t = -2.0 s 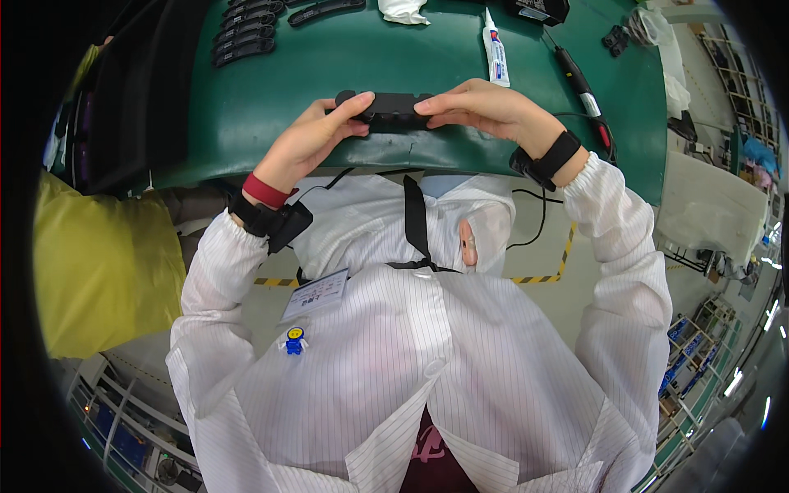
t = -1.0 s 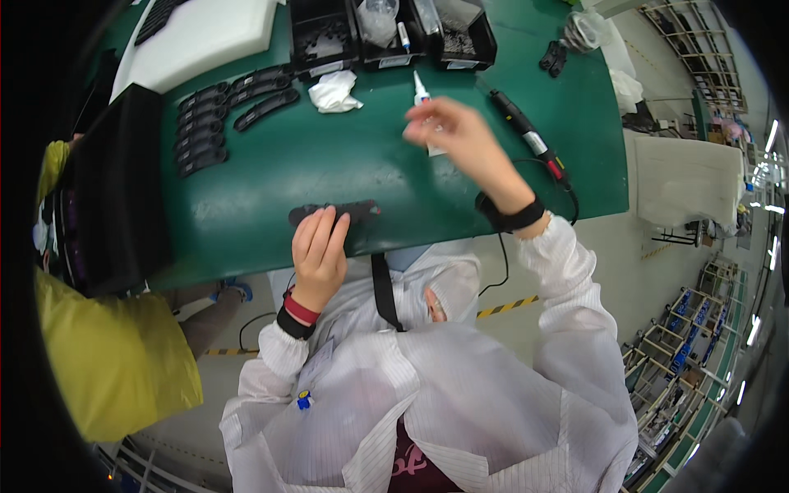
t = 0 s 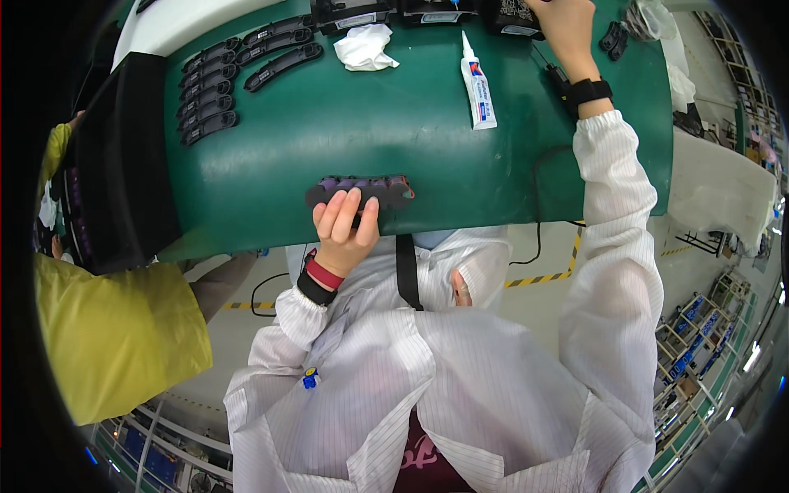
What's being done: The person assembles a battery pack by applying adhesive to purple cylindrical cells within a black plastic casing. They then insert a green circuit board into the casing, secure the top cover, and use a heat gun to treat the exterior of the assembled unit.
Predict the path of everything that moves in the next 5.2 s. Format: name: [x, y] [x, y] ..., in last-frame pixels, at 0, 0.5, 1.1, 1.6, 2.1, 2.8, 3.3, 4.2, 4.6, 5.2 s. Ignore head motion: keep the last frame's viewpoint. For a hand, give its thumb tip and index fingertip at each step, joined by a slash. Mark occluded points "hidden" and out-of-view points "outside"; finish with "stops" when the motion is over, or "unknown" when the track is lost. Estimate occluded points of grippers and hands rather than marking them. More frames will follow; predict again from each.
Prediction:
left hand: [356, 204]/[376, 204] [355, 203]/[371, 204] [352, 200]/[368, 195] [356, 199]/[376, 193] [357, 199]/[376, 193] [353, 200]/[375, 194] [353, 200]/[373, 193] [368, 204]/[380, 201] [375, 206]/[390, 205] [386, 210]/[404, 207]
right hand: outside [446, 171]/[445, 162] [415, 179]/[414, 172] [417, 178]/[413, 171] [410, 180]/[411, 175] [409, 176]/[412, 171] [410, 175]/[408, 170] [503, 9]/[499, 2] [507, 5]/[508, 2] [320, 116]/[318, 107]

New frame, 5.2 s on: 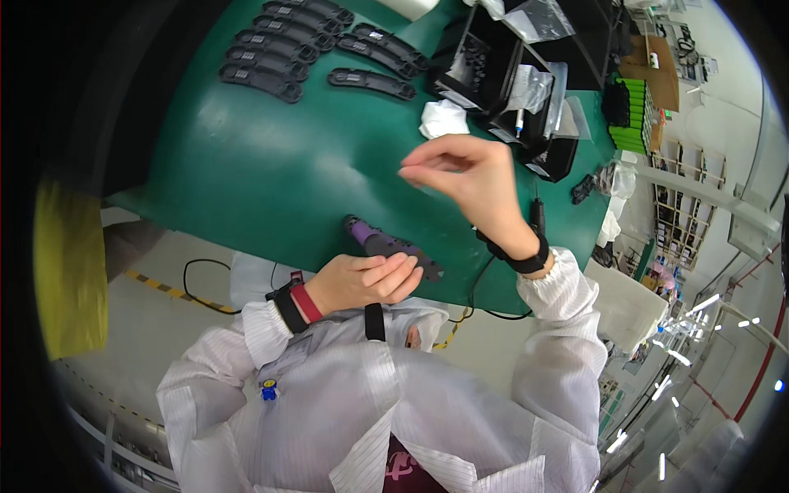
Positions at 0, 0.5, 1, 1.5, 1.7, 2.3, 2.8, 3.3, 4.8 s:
left hand: [391, 266]/[417, 273] [405, 270]/[425, 272] [407, 263]/[427, 268] [407, 264]/[430, 267] [407, 263]/[431, 267] [408, 261]/[430, 265] [408, 261]/[428, 266] [405, 261]/[427, 266] [374, 267]/[395, 272]
right hand: [416, 172]/[416, 162] [365, 206]/[360, 201] [373, 213]/[371, 209] [367, 214]/[371, 206] [370, 214]/[377, 205] [367, 215]/[376, 202] [367, 211]/[368, 207] [363, 208]/[368, 199] [557, 141]/[559, 138]

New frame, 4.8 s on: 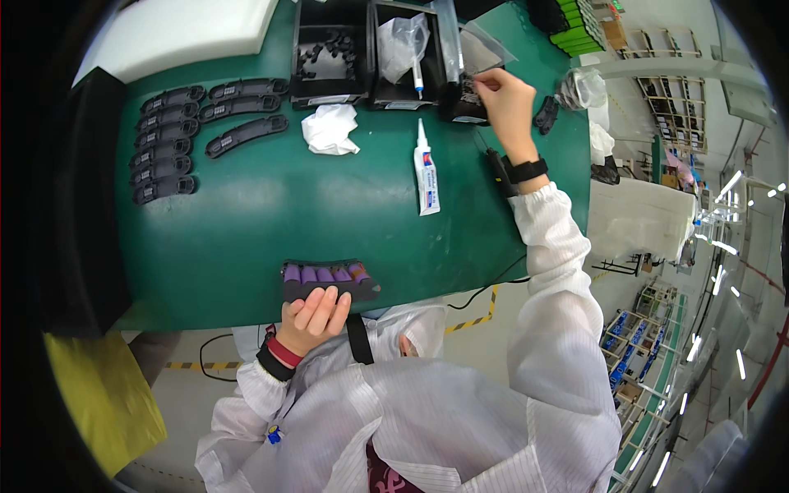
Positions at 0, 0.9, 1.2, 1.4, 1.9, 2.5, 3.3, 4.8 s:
black battery pack with purple cells: [329, 281] [332, 287] [333, 287] [334, 287] [332, 290] [330, 291] [331, 285] [328, 235]
left hand: [333, 296]/[347, 298] [349, 313]/[360, 308] [352, 312]/[362, 308] [352, 311]/[364, 309] [350, 319]/[359, 316] [348, 319]/[358, 315] [340, 303]/[351, 305] [304, 266]/[318, 247]
right hand: [481, 81]/[483, 77] [346, 265]/[344, 262] [346, 266]/[346, 263] [346, 269]/[346, 265] [342, 274]/[345, 270] [347, 268]/[347, 267] [370, 316]/[365, 283] [459, 81]/[457, 81]

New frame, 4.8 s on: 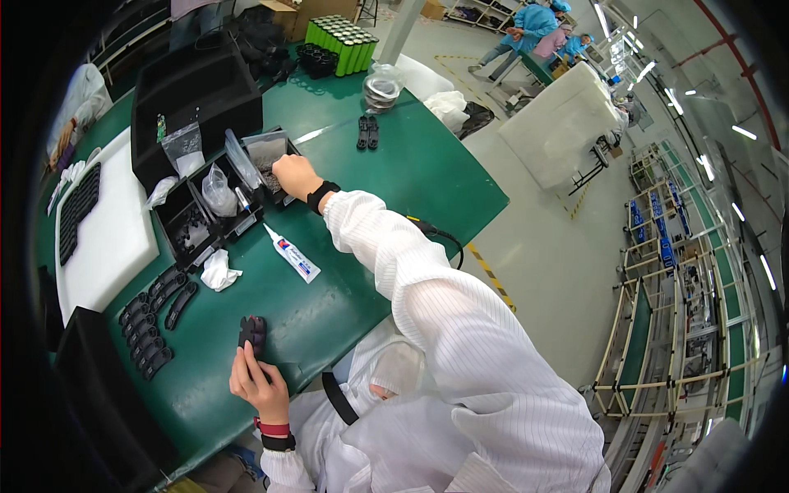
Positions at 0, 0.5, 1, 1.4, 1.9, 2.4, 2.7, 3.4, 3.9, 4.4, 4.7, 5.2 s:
black battery pack with purple cells: [251, 335] [253, 338] [251, 334] [251, 333] [252, 334] [251, 333] [251, 336] [252, 333] [250, 339] [255, 339] [269, 353] [271, 357]
black and red electric screwdriver: [419, 224] [419, 224] [419, 224] [419, 224] [419, 224] [419, 224] [419, 224] [379, 213] [418, 211] [408, 230] [385, 243] [325, 272]
left hand: [255, 365]/[245, 345] [258, 366]/[248, 343] [262, 366]/[250, 340] [262, 365]/[250, 340] [262, 367]/[251, 341] [260, 368]/[249, 341] [257, 369]/[247, 342] [260, 363]/[251, 341] [261, 354]/[250, 341] [249, 354]/[249, 344] [258, 361]/[260, 354] [269, 368]/[270, 356]
right hand: [281, 174]/[281, 175] [269, 190]/[270, 187] [269, 342]/[268, 337] [269, 345]/[267, 339] [276, 353]/[266, 342] [281, 347]/[267, 339] [289, 327]/[283, 321] [380, 197]/[362, 214] [414, 201]/[413, 187] [389, 220]/[386, 185] [347, 247]/[334, 229] [280, 295]/[286, 271]

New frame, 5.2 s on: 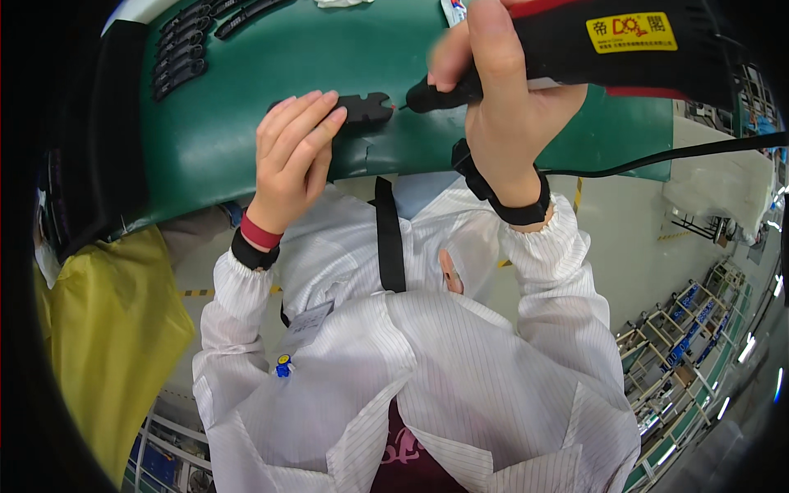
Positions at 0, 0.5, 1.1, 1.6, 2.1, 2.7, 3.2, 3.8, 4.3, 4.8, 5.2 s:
black and red electric screwdriver: [573, 47] [542, 51] [540, 60] [544, 61] [540, 59] [523, 48] [516, 35] [519, 51] [517, 57] [513, 56] [569, 76]
left hand: [325, 129]/[342, 111] [341, 126]/[363, 103] [338, 125]/[367, 105] unknown
right hand: [458, 16]/outside [431, 13]/outside [442, 19]/outside [445, 17]/outside [428, 21]/[477, 1] [404, 23]/[446, 5] [395, 17]/[435, 1] [392, 26]/[440, 2] [388, 32]/[424, 13] [390, 20]/[430, 11] [540, 29]/[540, 26]

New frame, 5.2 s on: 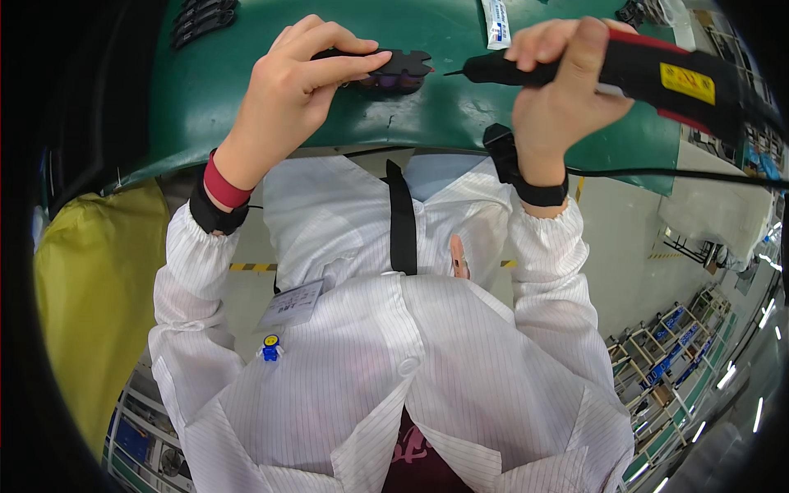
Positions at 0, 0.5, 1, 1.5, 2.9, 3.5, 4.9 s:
black battery pack with purple cells: [374, 70] [367, 44] [357, 65] [356, 70] [355, 75] [355, 77] [359, 60]
black and red electric screwdriver: [613, 69] [628, 65] [482, 9] [475, 1] [508, 16] [507, 15] [642, 69]
left hand: [339, 70]/[385, 51] [372, 59]/[373, 40] [345, 62]/[356, 36] [344, 62]/[355, 36] [344, 65]/[357, 37] [342, 65]/[354, 37] [314, 52]/[367, 35]
right hand: [595, 23]/[590, 22] [589, 4]/[579, 16] outside outside [381, 9]/outside outside [583, 8]/[610, 1]

